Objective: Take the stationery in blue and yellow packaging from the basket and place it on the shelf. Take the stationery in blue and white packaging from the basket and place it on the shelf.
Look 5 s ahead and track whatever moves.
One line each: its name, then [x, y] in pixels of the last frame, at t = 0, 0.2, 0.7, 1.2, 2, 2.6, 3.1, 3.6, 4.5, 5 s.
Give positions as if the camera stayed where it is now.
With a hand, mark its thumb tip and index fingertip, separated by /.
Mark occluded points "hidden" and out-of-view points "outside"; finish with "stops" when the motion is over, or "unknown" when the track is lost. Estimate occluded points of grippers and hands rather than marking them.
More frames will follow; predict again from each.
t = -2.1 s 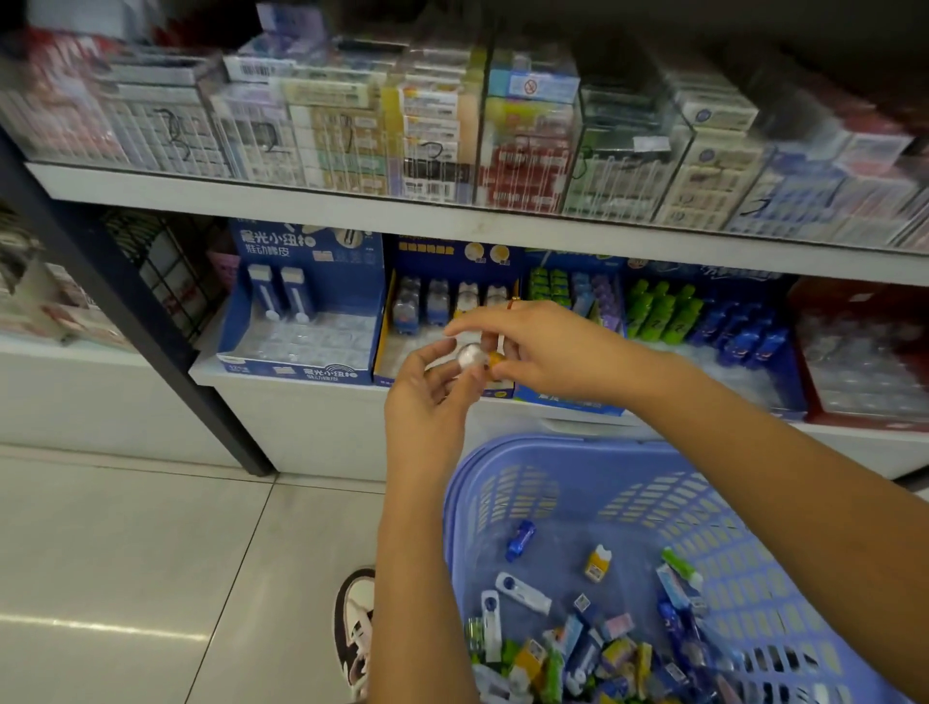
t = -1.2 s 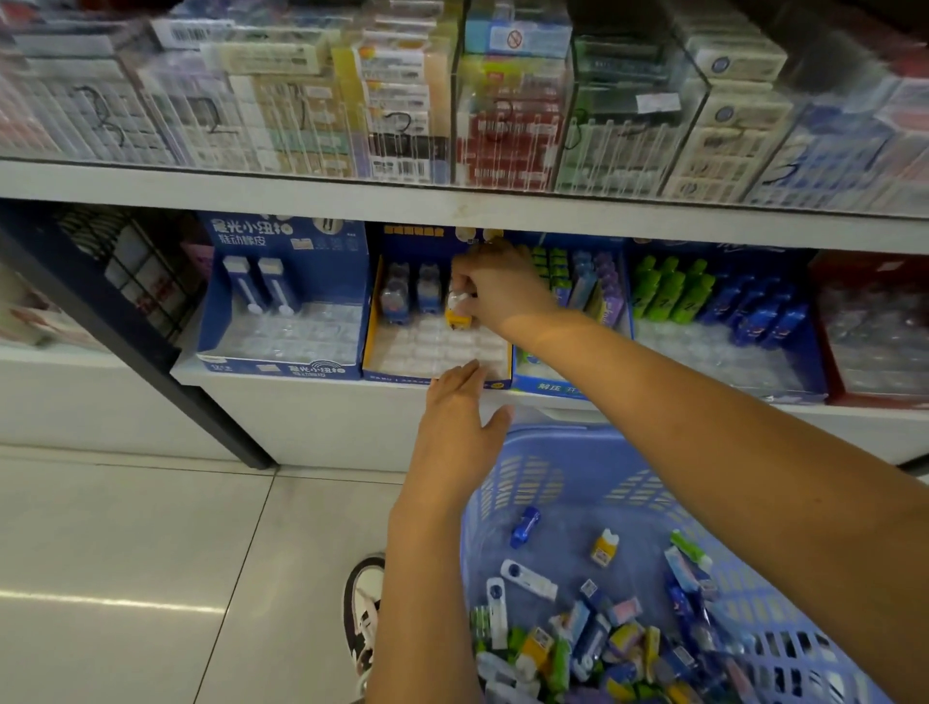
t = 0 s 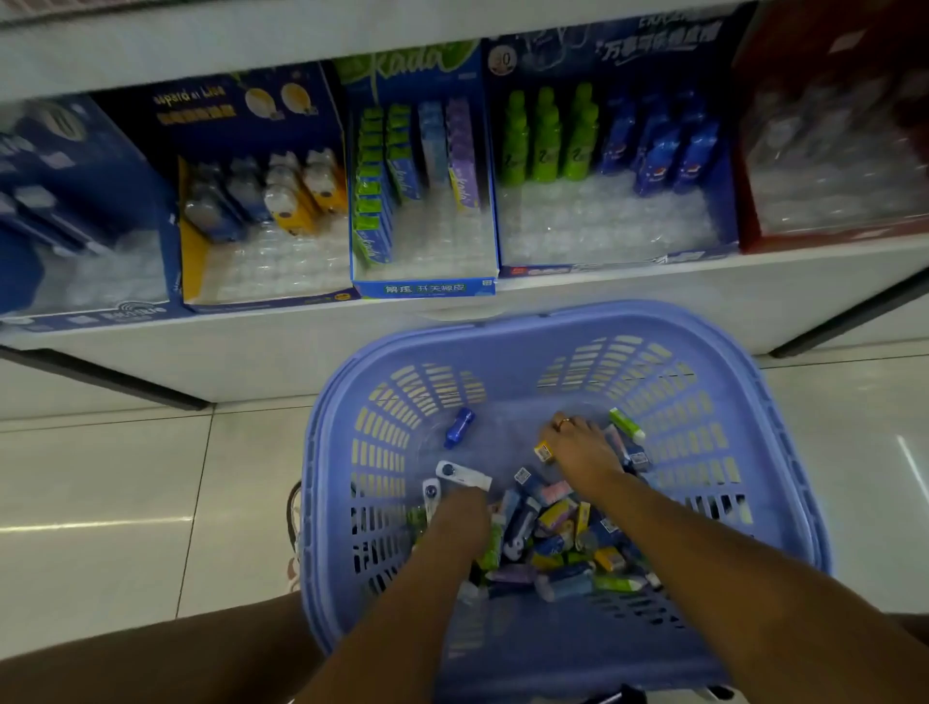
yellow eraser with white cap: [547, 447] [541, 434] [472, 374] [302, 195] [326, 207] stops
yellow eraser with white cap: [467, 541] [474, 538] [411, 424] [211, 328] [208, 311] [302, 207] [316, 223] [325, 225] stops
dark blue stick eraser with white ends: [521, 528] [521, 528] [521, 528] [521, 528] [521, 528] [521, 528] [521, 528] [521, 528] [518, 482] [516, 453]
left hand: [476, 521]/[476, 506] [480, 506]/[474, 501] [426, 340]/[449, 377] [249, 310]/[239, 294] [192, 297]/[267, 300] [318, 292]/[310, 274] [313, 298]/[315, 277] [380, 311]/[390, 350] [526, 506]/[524, 492] [527, 457]/[514, 469]
right hand: [561, 451]/[547, 425] [536, 436]/[550, 451] [474, 352]/[472, 358] [312, 185]/[312, 163] [322, 184]/[326, 178] [306, 206]/[299, 184] [312, 214]/[318, 190] [438, 348]/[453, 352] [596, 522]/[595, 525] [575, 441]/[567, 442]

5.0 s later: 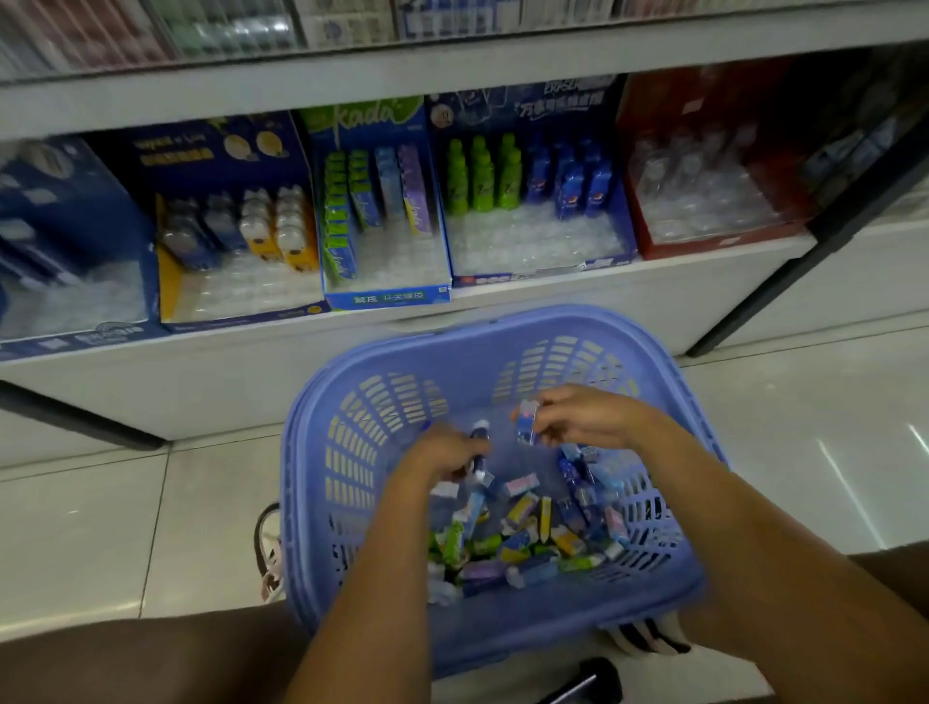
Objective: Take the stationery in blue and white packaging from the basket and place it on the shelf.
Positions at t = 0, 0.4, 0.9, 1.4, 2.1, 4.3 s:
blue eraser with clear cap: [525, 422] [490, 306] [283, 217] [275, 238] hidden [216, 254]
dark blue stick eraser with white ends: [478, 447] [360, 341] [196, 343] [145, 336] [21, 271] outside
white stick eraser with blue dot: [444, 489] [444, 489] [444, 489] [444, 489] [444, 489] [438, 469]
left hand: [488, 453]/[477, 462] [376, 313]/[388, 324] [188, 335]/[217, 314] [147, 331]/[148, 319] [1, 296]/outside [397, 489]/[383, 482]
right hand: [528, 429]/[521, 430] [479, 298]/[461, 302] [237, 208]/[239, 187] [218, 224]/[218, 211] [6, 247]/[11, 231] [452, 473]/[455, 456]

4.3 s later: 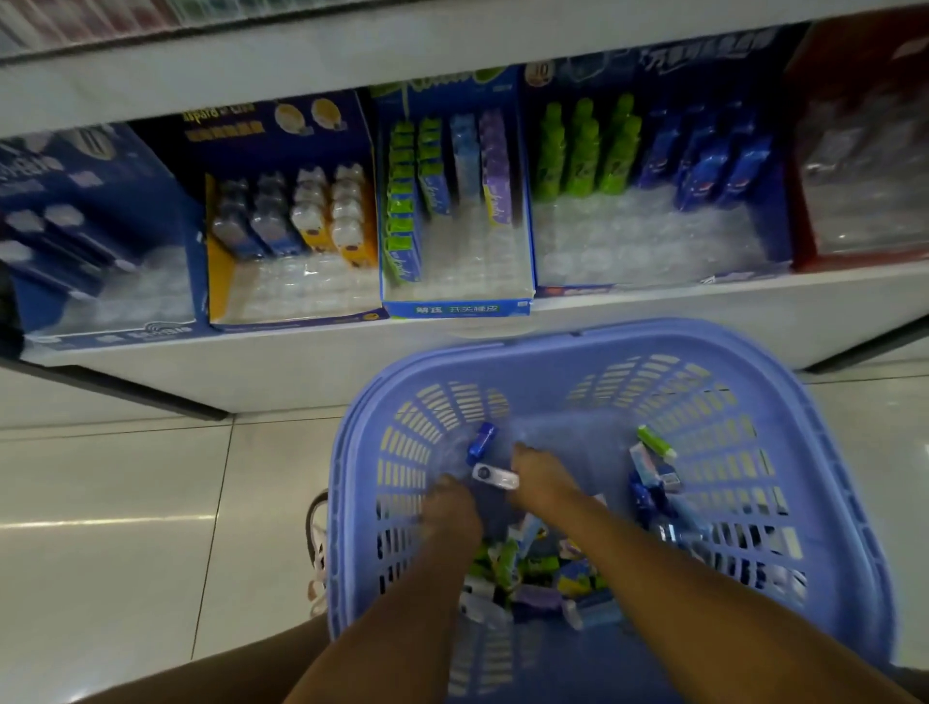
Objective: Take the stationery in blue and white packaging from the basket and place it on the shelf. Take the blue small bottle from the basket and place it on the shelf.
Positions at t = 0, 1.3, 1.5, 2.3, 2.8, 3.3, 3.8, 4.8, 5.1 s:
white stick eraser with blue dot: [495, 476] [130, 219] [124, 225] [135, 230] stops
white stick eraser with blue dot: hidden [69, 384] [70, 383] [47, 342] [115, 214] [161, 228] stops
small blue bottle: [480, 441] [480, 441] [480, 441] [480, 441] [480, 441] [480, 441] [480, 441] [487, 437] [505, 441]
blue eraser with clear cap: hidden hidden hidden hidden hidden hidden hidden [662, 531] [638, 515]
left hand: [451, 494]/[437, 482] [55, 390]/[86, 388] [43, 391]/[83, 385] [23, 358]/[73, 349] [182, 325]/[154, 294] [185, 332]/[158, 297] [141, 311]/[187, 314] [489, 452]/[474, 437] [509, 451]/[498, 447]
right hand: [510, 483]/[515, 463] [125, 192]/[136, 185] [115, 200]/[119, 189] [15, 281]/[28, 273] [129, 196]/[128, 176] [171, 210]/[179, 202] [144, 254]/[178, 265] [639, 510]/[655, 512] [674, 553]/[669, 530]

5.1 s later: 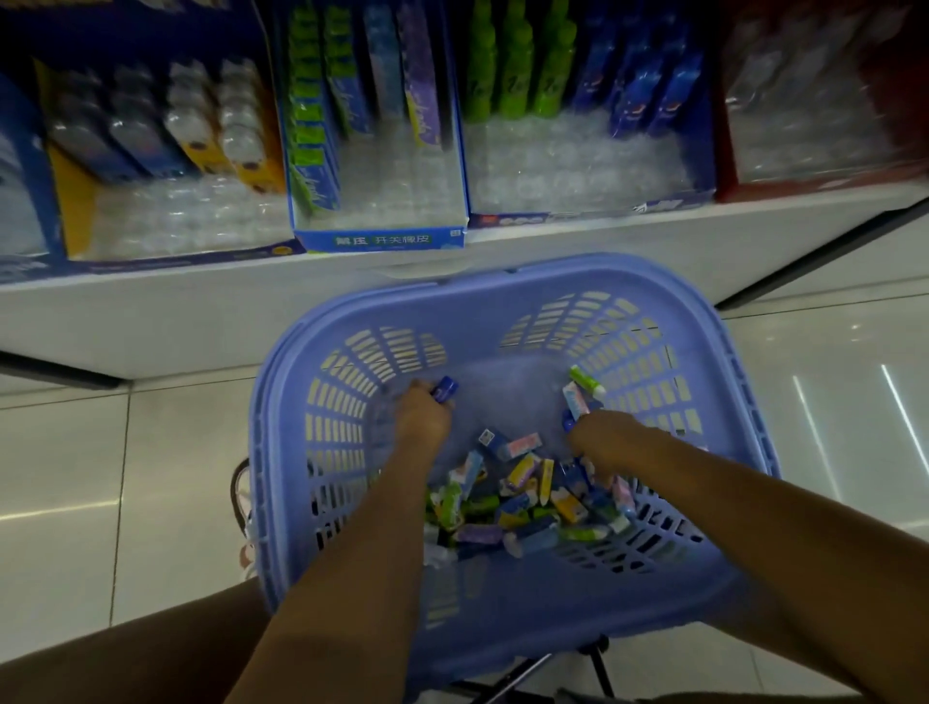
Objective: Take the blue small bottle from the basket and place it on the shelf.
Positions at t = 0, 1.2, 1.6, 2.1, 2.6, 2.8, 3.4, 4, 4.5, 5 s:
small blue bottle: [443, 390] [227, 265] [24, 212] outside [2, 297] outside [197, 260] [372, 176] [530, 131] [650, 52]
blue eraser with clear cap: [571, 445] [335, 266] [154, 256] [66, 157] [84, 169] [89, 173] stops
left hand: [446, 399]/[435, 397] [296, 244]/[318, 270] [78, 178]/[129, 225] outside outside outside [213, 268]/[192, 229] [392, 209]/[392, 174] [545, 171]/[508, 147] [610, 236]/[569, 155]
right hand: [602, 480]/[598, 460] [329, 277]/[310, 251] [130, 260]/[118, 209] [67, 146]/[61, 113] [65, 149]/[77, 136] [65, 154]/[84, 140] [236, 288]/[194, 220] [408, 203]/[373, 154] [528, 130]/[531, 82] [640, 43]/outside

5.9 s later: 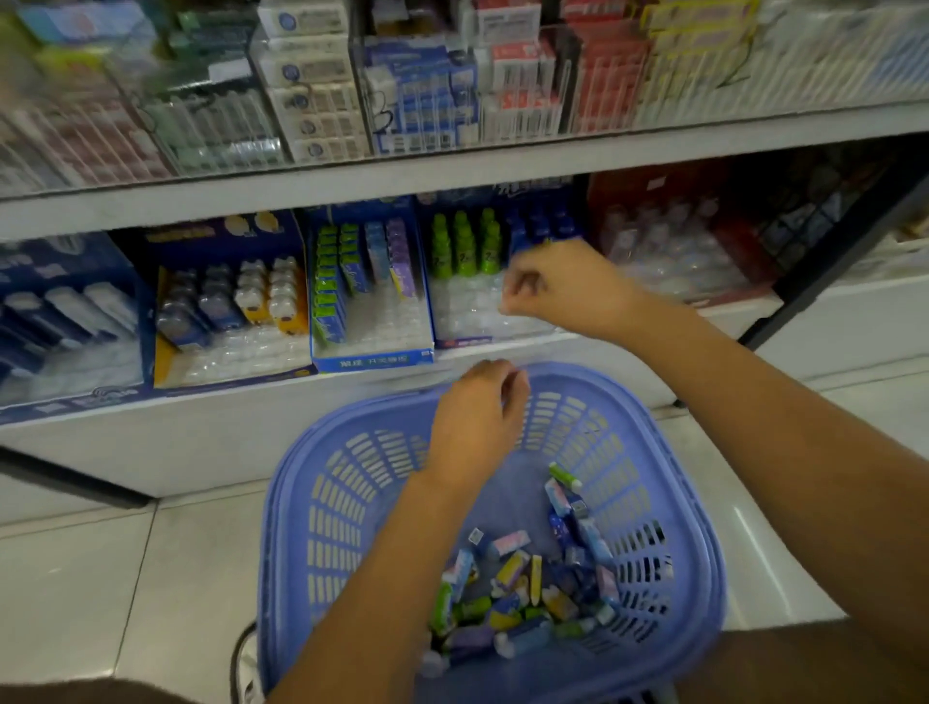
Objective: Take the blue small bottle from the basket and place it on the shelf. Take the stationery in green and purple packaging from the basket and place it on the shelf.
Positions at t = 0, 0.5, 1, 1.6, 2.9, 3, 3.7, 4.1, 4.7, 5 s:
purple and yellow eraser: [512, 568] [512, 568] [514, 567] [486, 462] [403, 285] stops
green and blue eraser: [443, 607] hidden hidden [438, 481] [326, 364] [327, 361] [342, 343] [362, 274] [353, 285] [354, 285]
left hand: [519, 374]/[514, 395] [448, 626]/[457, 588] [452, 596]/[457, 585] [457, 465]/[462, 471] [318, 349]/[348, 352] [324, 346]/[351, 349] [338, 343]/[362, 342] [392, 370]/[369, 333] [394, 368]/[376, 331] [437, 432]/[436, 460]
right hand: [503, 305]/[506, 297] [553, 566]/[535, 573] [515, 564]/[519, 567] [479, 451]/[464, 448] [406, 283]/[405, 269] [404, 285]/[406, 273] [366, 359]/[355, 331] [367, 260]/[367, 248] [344, 275]/[343, 257] [433, 396]/[450, 400]

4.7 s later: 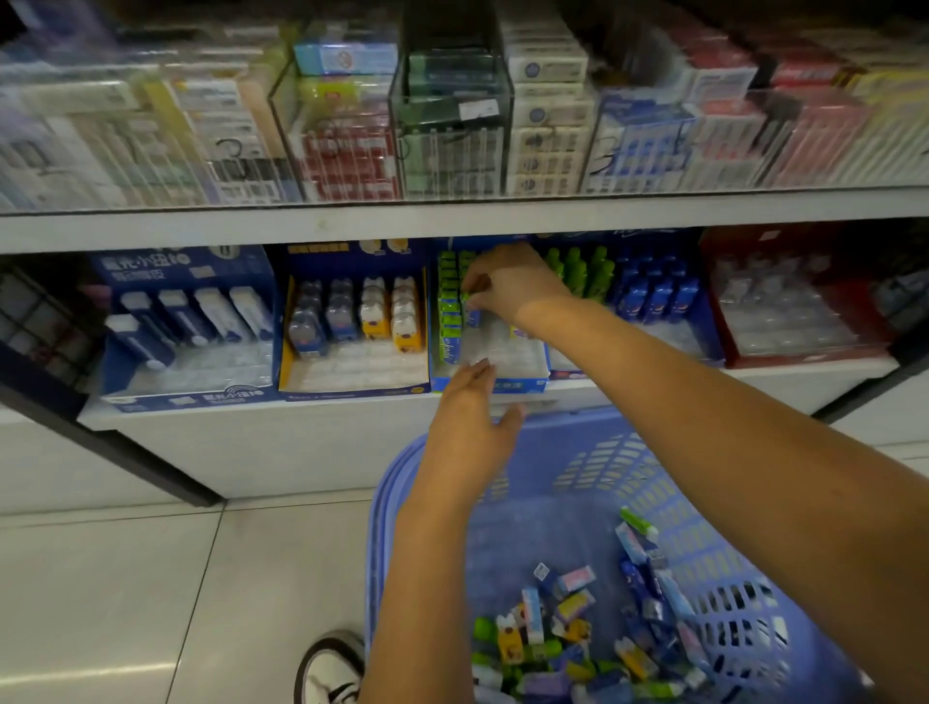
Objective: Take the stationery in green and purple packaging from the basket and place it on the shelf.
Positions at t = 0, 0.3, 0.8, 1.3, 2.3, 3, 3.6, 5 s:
light blue and pink eraser: [576, 578] [576, 578] [576, 578] [573, 557] [502, 283] [499, 292] hidden [501, 291]
light blue and pink eraser: [533, 614] [533, 614] [543, 597] [553, 579] [493, 412] [475, 389] [499, 357] [501, 312]
left hand: [518, 393]/[496, 355] [540, 461]/[545, 490] [535, 600]/[528, 578] [557, 564]/[552, 567] [485, 401]/[510, 404] [475, 375]/[490, 370] [505, 371]/[496, 345] [525, 407]/[531, 425]
right hand: [466, 298]/[462, 281] [551, 425]/[568, 431] [598, 569]/[580, 549] [572, 557]/[585, 574] [503, 269]/[503, 260] [498, 282]/[498, 275] [497, 294]/[488, 303] [536, 347]/[541, 352]

